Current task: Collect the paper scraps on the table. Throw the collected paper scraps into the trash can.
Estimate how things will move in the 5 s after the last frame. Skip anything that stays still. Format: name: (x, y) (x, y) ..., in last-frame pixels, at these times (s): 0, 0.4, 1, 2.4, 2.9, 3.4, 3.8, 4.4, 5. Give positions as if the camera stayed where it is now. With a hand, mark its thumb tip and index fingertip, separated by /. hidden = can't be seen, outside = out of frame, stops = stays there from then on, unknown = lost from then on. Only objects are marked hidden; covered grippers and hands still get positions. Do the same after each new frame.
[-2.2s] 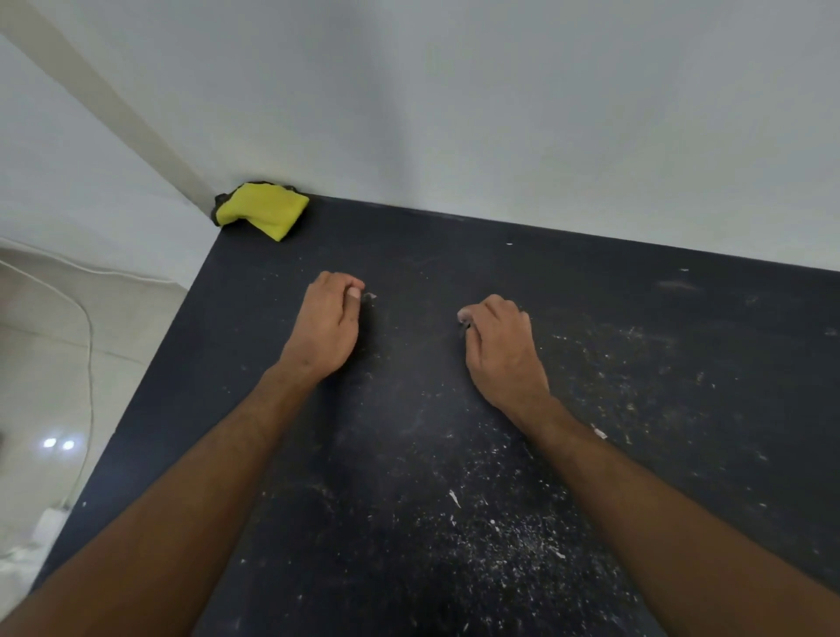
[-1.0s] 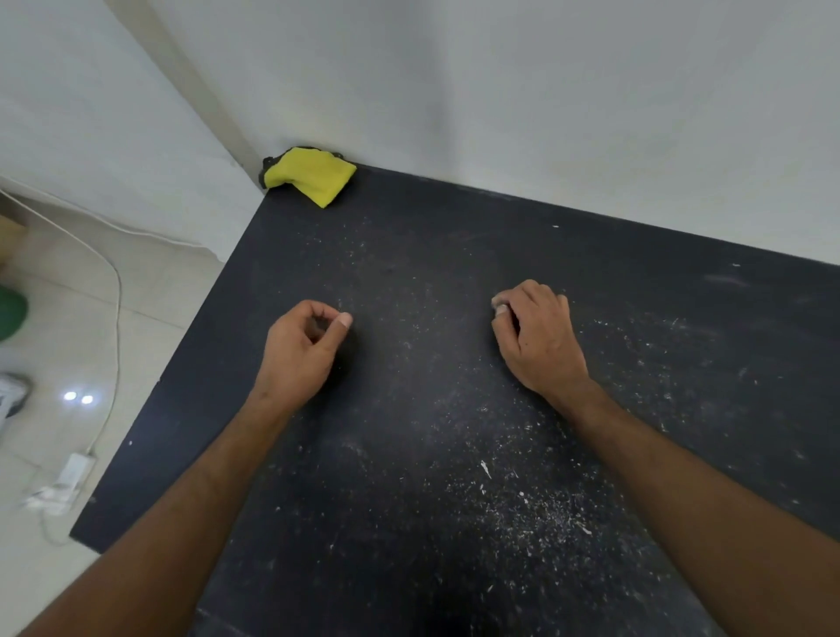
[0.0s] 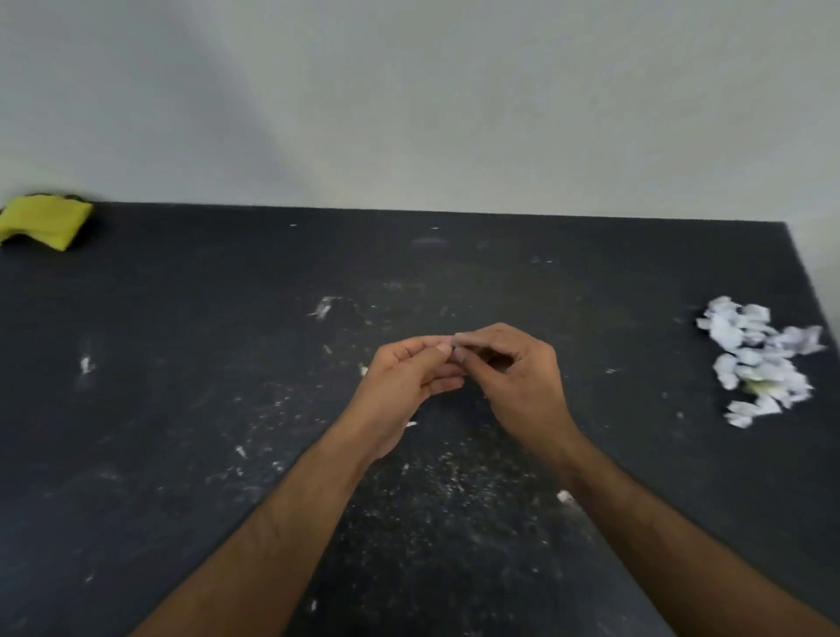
bunch of crumpled white paper scraps: (757, 359) (757, 359) (757, 359) (757, 359) (757, 359) (763, 358) (757, 347) (723, 335) (734, 337)
small grey paper scrap: (454, 344) (578, 354) (517, 344) (571, 336) (764, 367) hidden hidden hidden hidden
left hand: (444, 348)/(464, 344) (570, 365)/(581, 362) (512, 350)/(515, 341) (557, 337)/(570, 332) (752, 366)/(775, 374) (789, 438)/(766, 297) (785, 382)/(759, 314) (744, 339)/(733, 325) (725, 327)/(702, 340)
right hand: (460, 350)/(454, 339) (581, 365)/(569, 352) (521, 357)/(518, 342) (576, 344)/(564, 335) (760, 374)/(756, 354) (824, 373)/(825, 368) outside/(839, 342) (760, 345)/(758, 321) (761, 350)/(779, 306)

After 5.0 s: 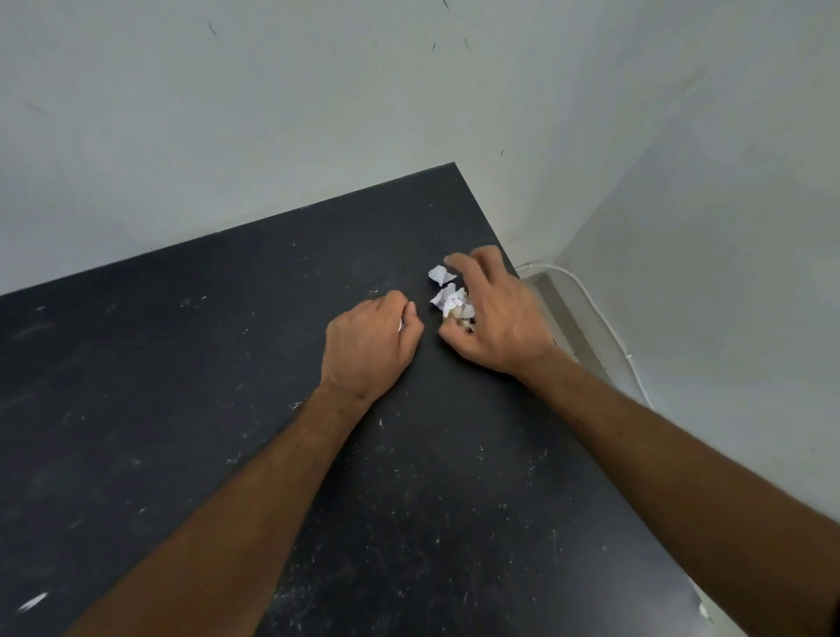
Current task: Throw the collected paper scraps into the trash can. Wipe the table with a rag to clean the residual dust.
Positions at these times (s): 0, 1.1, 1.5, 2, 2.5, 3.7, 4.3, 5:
bunch of crumpled white paper scraps: (446, 299) (580, 274) (529, 311) (487, 349) (488, 356) (488, 356) hidden hidden
left hand: (404, 306)/(392, 327) (595, 251)/(619, 265) (509, 312)/(513, 319) (484, 337)/(484, 344) (489, 347)/(490, 344) (570, 312)/(540, 268) outside outside
right hand: (445, 317)/(449, 262) (606, 256)/(598, 265) (545, 302)/(551, 314) (498, 331)/(497, 338) (515, 307)/(510, 328) (581, 264)/(557, 247) (68, 636)/(50, 563) outside

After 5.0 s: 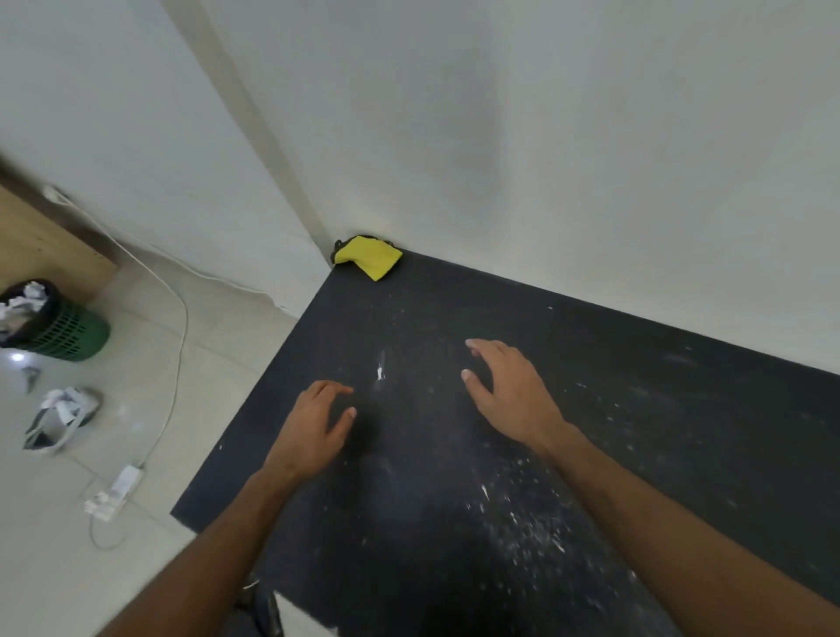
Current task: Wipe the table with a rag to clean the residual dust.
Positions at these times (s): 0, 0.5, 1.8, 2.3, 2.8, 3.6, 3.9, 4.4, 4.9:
yellow rag with black trim: (369, 256) (357, 254) (370, 349) (329, 402) (428, 500) (413, 427) (338, 443) (340, 368) (372, 285)
left hand: (352, 412)/(348, 397) (309, 328)/(302, 308) (291, 333)/(303, 334) (291, 335)/(296, 335) (317, 374)/(310, 344) (308, 372)/(319, 353) (314, 371)/(318, 355) (327, 338)/(338, 314) (326, 337)/(339, 318)
right hand: (468, 371)/(470, 342) (354, 269)/(354, 245) (349, 358)/(357, 339) (314, 420)/(318, 399) (407, 512)/(422, 480) (399, 438)/(411, 419) (322, 448)/(345, 436) (327, 380)/(328, 365) (361, 294)/(361, 284)

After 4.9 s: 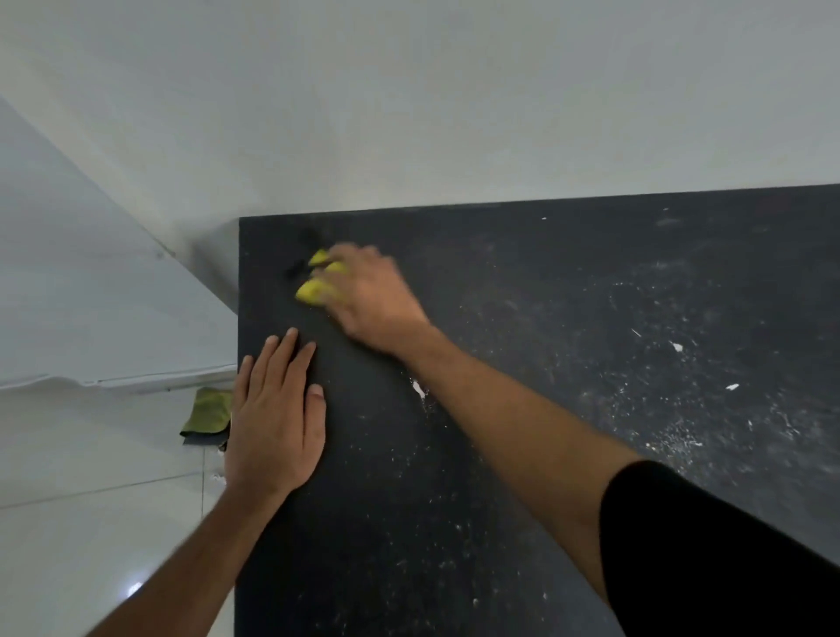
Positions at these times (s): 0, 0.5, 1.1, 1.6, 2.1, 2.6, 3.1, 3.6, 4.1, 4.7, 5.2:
yellow rag with black trim: (319, 278) (371, 228) (570, 335) (742, 476) outside (822, 504) (770, 388) (734, 325) (709, 277) (667, 207) (714, 204)
left hand: (312, 385)/(303, 348) (313, 385)/(305, 351) (356, 419)/(359, 386) (513, 510)/(516, 475) (577, 522)/(564, 464) (572, 510)/(564, 464) (547, 398)/(542, 363) (528, 381)/(508, 341) (516, 318)/(492, 277) (499, 295)/(478, 276) (497, 299)/(479, 282)
right hand: (326, 297)/(315, 282) (374, 250)/(366, 234) (570, 363)/(576, 342) (750, 502)/(746, 470) outside (824, 522)/(810, 491) (767, 398)/(768, 378) (737, 337)/(736, 315) (707, 292)/(703, 268) (661, 219)/(659, 211) (712, 214)/(712, 212)

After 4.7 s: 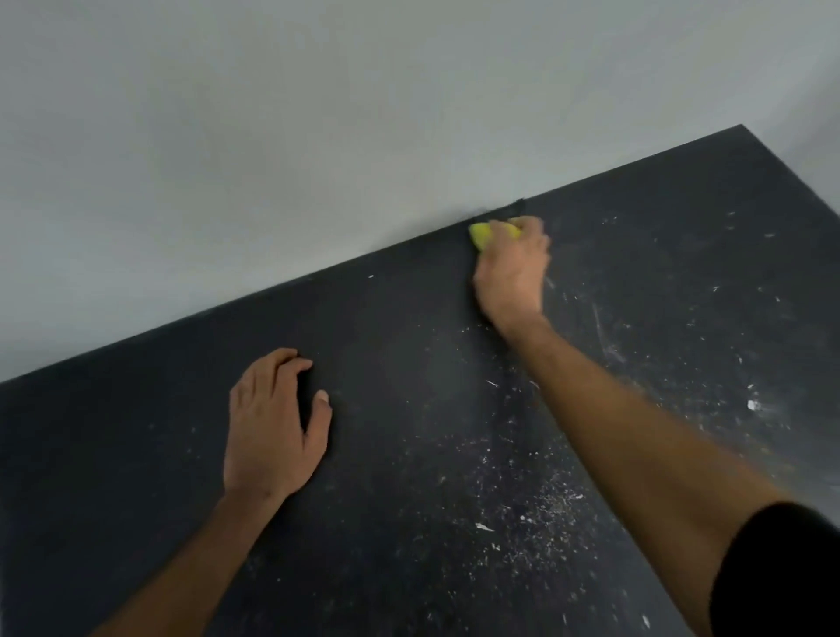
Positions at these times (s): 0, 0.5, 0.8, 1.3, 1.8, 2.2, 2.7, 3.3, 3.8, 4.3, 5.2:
yellow rag with black trim: (496, 231) (550, 210) (423, 342) (547, 383) (640, 478) outside outside outside outside (752, 378) outside
left hand: (319, 393)/(303, 369) (321, 396)/(307, 374) (397, 364)/(401, 355) (488, 338)/(478, 317) (592, 408)/(587, 379) (607, 419)/(590, 382) (618, 424)/(594, 363) (694, 397)/(644, 355) (701, 399)/(643, 355) (671, 384)/(644, 354) (670, 384)/(645, 353)
right hand: (492, 247)/(492, 235) (548, 223)/(553, 218) (426, 368)/(416, 330) (555, 402)/(545, 374) (657, 508)/(642, 470) outside outside outside outside (759, 412)/(734, 381) outside/(827, 277)

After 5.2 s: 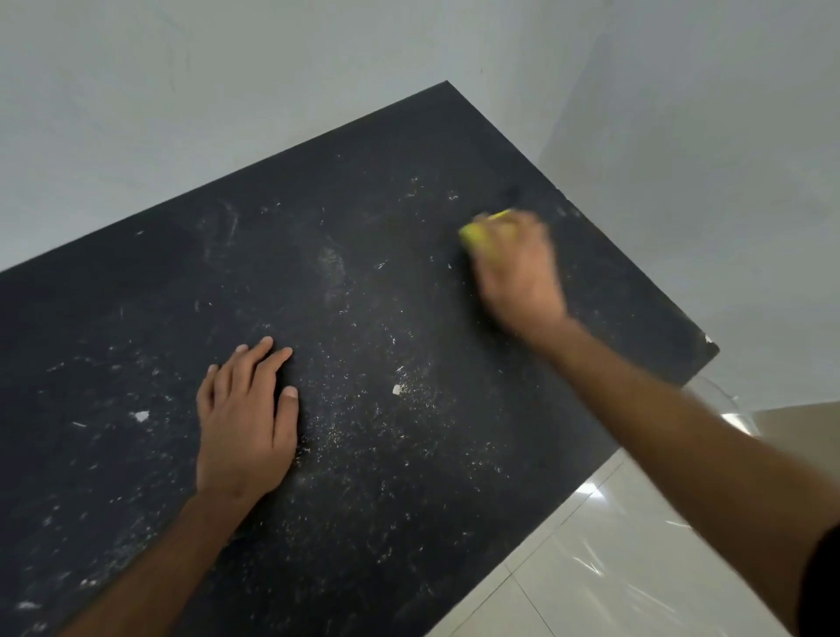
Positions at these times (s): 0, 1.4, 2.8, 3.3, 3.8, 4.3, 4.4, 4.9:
yellow rag with black trim: (486, 232) (366, 216) (384, 311) (433, 386) (544, 261) (547, 181) (534, 254) (582, 205)
left hand: (285, 386)/(282, 353) (249, 349)/(233, 330) (278, 353)/(251, 322) (360, 307)/(356, 295) (446, 221)/(432, 212) (445, 212)/(429, 204) stops
right hand: (479, 240)/(473, 236) (361, 240)/(352, 224) (404, 343)/(380, 320) (452, 426)/(423, 383) (565, 266)/(536, 258) (548, 215)/(529, 183) (535, 279)/(517, 257) (580, 234)/(564, 207)

